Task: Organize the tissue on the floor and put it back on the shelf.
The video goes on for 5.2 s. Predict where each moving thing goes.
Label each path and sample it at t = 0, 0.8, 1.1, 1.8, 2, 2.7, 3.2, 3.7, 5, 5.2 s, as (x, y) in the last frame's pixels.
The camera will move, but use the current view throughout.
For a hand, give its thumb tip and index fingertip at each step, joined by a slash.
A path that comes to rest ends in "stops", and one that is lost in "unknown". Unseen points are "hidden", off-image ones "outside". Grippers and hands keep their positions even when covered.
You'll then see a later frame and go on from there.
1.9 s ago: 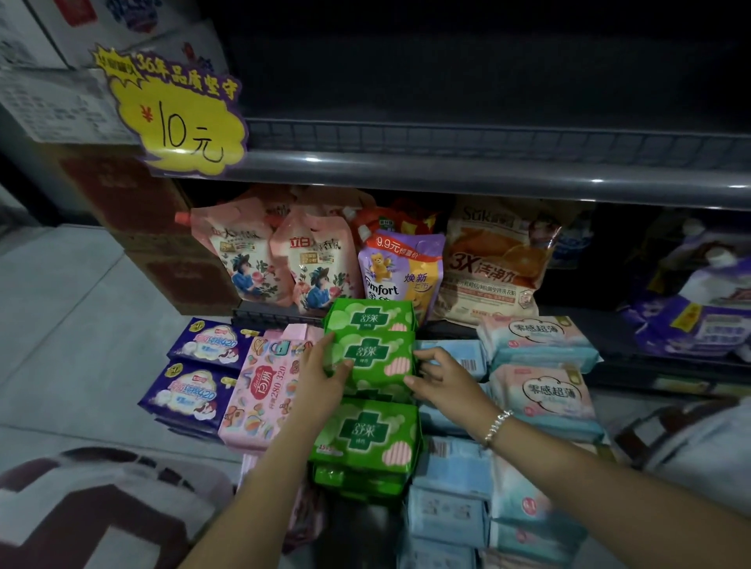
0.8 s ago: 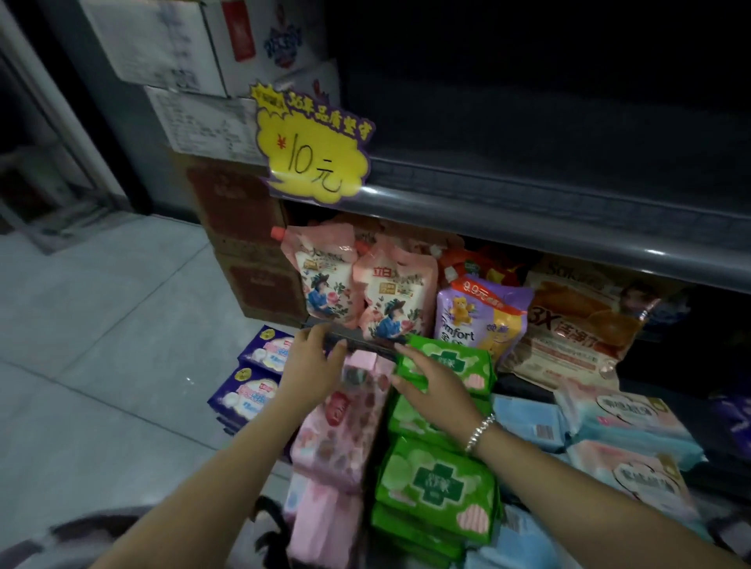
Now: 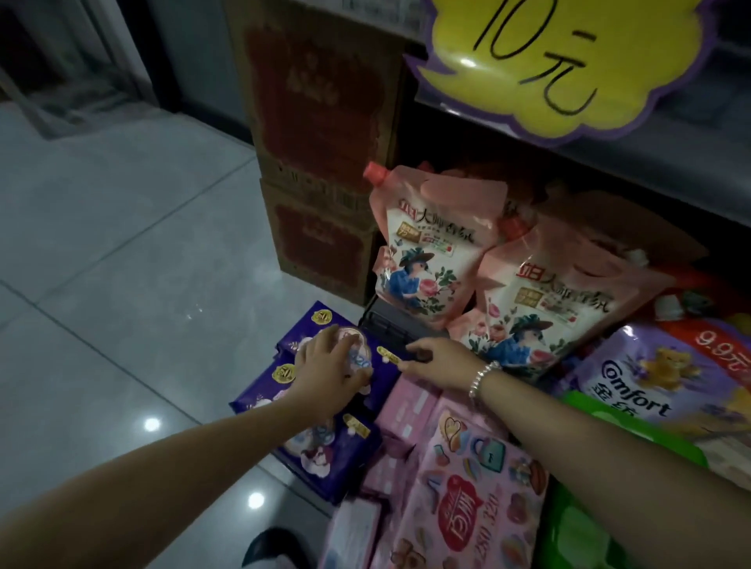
small pink tissue pack: (407, 409) (406, 405) (409, 403) (421, 353) (416, 348) (536, 279) outside (687, 15) outside outside
left hand: (370, 365)/(359, 331) (399, 394)/(381, 369) (407, 391)/(393, 366) (405, 353)/(406, 337) (403, 351)/(403, 328) (522, 209)/(504, 227) outside outside outside outside
right hand: (395, 364)/(405, 344) (407, 370)/(416, 369) (410, 358)/(416, 360) (431, 304)/(434, 302) (429, 303)/(432, 301) (638, 210)/(578, 241) outside outside outside outside

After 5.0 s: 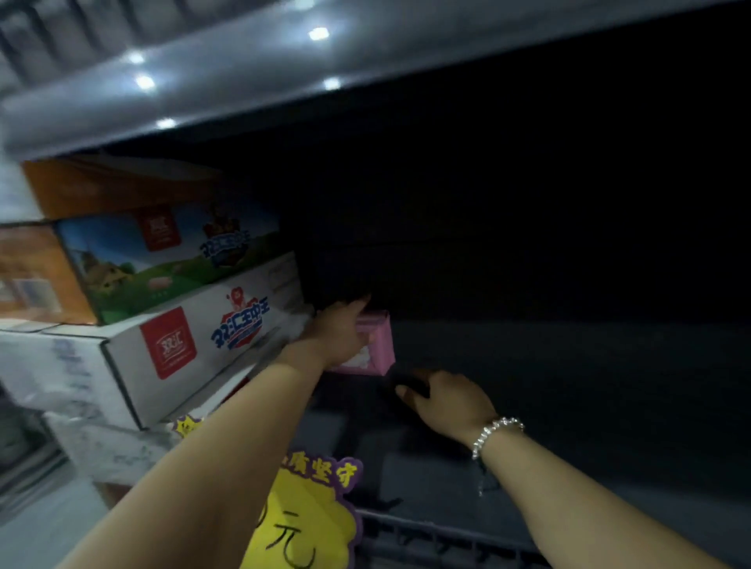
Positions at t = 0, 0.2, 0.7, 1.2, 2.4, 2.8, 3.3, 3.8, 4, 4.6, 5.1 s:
purple tissue pack: outside outside outside outside outside outside outside outside outside (576, 430) (533, 423)
purple tissue pack: outside outside outside outside outside outside outside outside outside outside (677, 422)
left hand: (369, 334)/(367, 293) (352, 305)/(353, 295) outside outside outside outside outside outside outside (519, 348)/(435, 345) (526, 407)/(500, 348)
right hand: (396, 387)/(400, 374) (380, 368)/(383, 340) outside outside outside outside outside outside outside outside (690, 405)/(706, 377)

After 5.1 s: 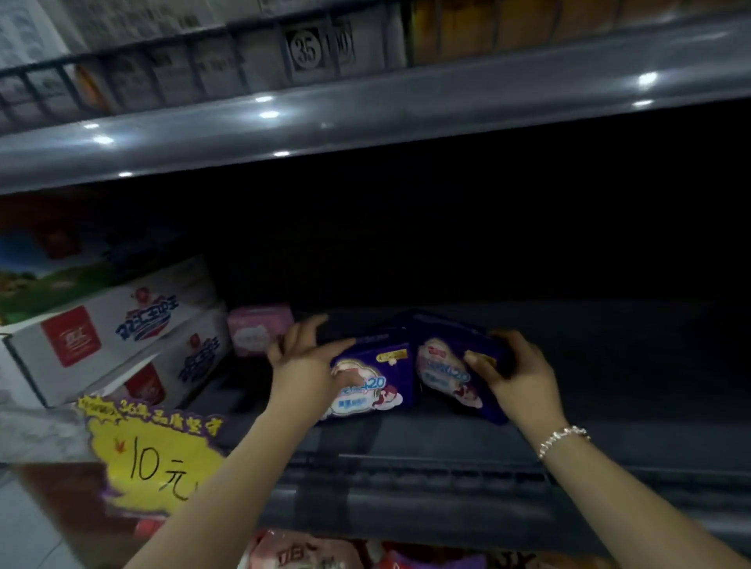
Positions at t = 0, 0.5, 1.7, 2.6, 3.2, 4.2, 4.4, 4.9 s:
purple tissue pack: (361, 378) (361, 352) (338, 330) hidden hidden hidden hidden hidden
purple tissue pack: (458, 370) (462, 362) (416, 366) (356, 346) stops
left hand: (365, 368)/(353, 327) (374, 360)/(369, 312) (428, 382)/(427, 330) (365, 348)/(349, 311) outside/(228, 531) outside outside outside
right hand: (466, 358)/(482, 338) (482, 351)/(500, 337) (451, 375)/(451, 332) (437, 389)/(429, 351) outside/(262, 538) outside outside outside

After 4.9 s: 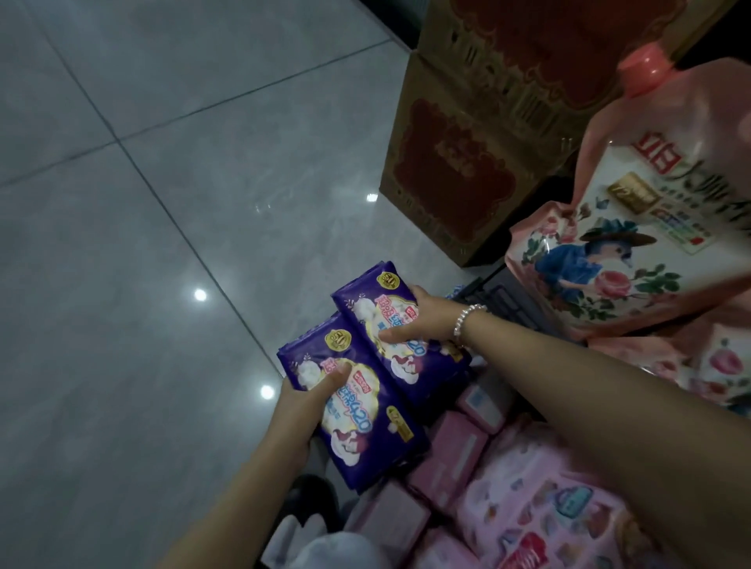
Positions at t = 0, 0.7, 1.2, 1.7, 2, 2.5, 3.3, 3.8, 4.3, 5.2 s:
purple tissue pack: (349, 401) (306, 383) (318, 374) (330, 356) (531, 315) hidden hidden hidden hidden hidden
purple tissue pack: (395, 332) (363, 317) (381, 318) (441, 300) hidden hidden hidden hidden hidden hidden
left hand: (354, 370)/(341, 360) (305, 346)/(313, 355) (322, 333)/(324, 341) (333, 308)/(325, 297) unknown
right hand: (377, 338)/(400, 291) (347, 313)/(354, 312) (364, 315)/(368, 318) (422, 291)/(427, 285) unknown

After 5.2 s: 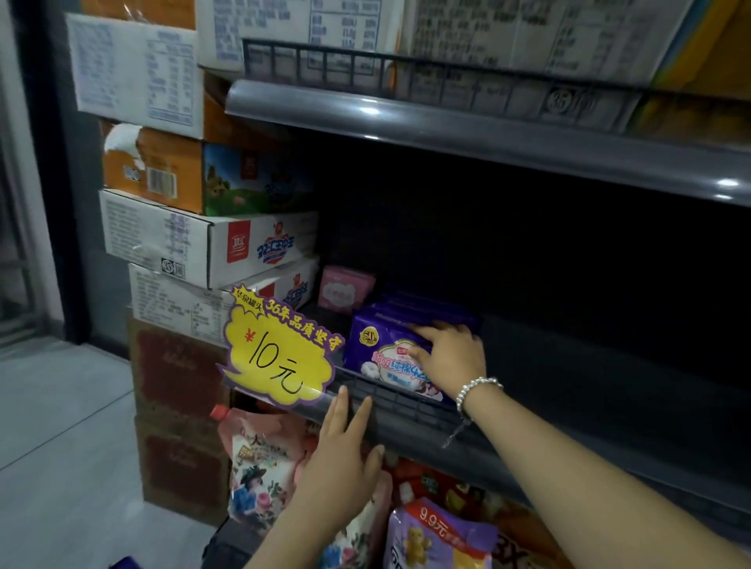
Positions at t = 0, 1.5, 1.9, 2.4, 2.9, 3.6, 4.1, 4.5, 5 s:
purple tissue pack: hidden outside outside outside outside (502, 270) (476, 274) (463, 246) (463, 246)
purple tissue pack: hidden outside outside outside (325, 510) (589, 368) (547, 357) (509, 320) (426, 305)
left hand: (381, 436)/(368, 385) outside outside outside outside/(132, 475) (441, 299)/(439, 243) (444, 287)/(450, 258) (428, 234)/(415, 242) (408, 288)/(386, 265)
right hand: (407, 341)/(408, 316) outside outside (130, 568)/(149, 529) (342, 518)/(351, 467) (605, 357)/(620, 322) (562, 355)/(578, 322) (532, 324)/(541, 287) (456, 282)/(458, 264)

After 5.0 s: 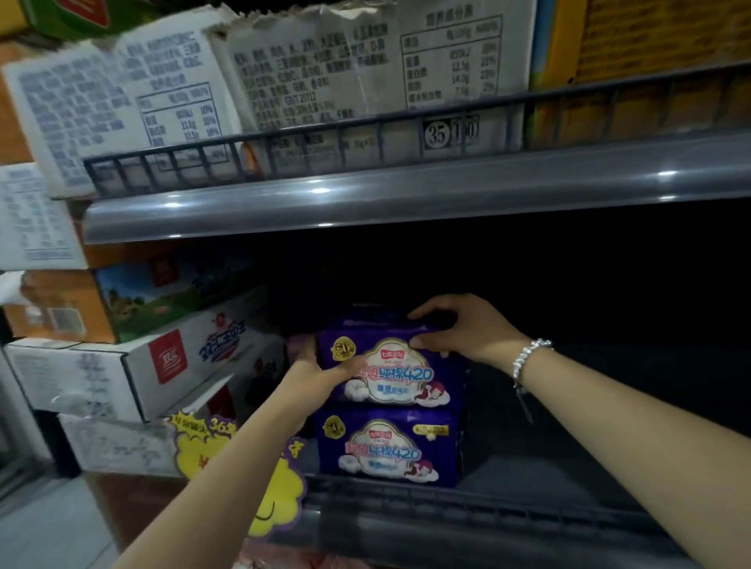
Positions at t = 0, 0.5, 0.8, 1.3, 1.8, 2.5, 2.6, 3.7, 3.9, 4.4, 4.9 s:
purple tissue pack: (373, 312) (385, 310) (393, 298) (394, 283) (390, 286) (394, 321) hidden hidden hidden hidden hidden
left hand: (364, 357)/(336, 334) (327, 279)/(349, 303) (340, 279)/(342, 286) (337, 278)/(331, 286) (332, 288)/(337, 287) (331, 308)/(328, 332) (344, 306)/(338, 323) outside outside outside outside
right hand: (409, 342)/(408, 317) (449, 285)/(444, 298) (448, 270)/(446, 280) (441, 272)/(451, 278) (443, 285)/(449, 263) (427, 349)/(447, 308) (408, 361)/(450, 309) outside outside outside outside

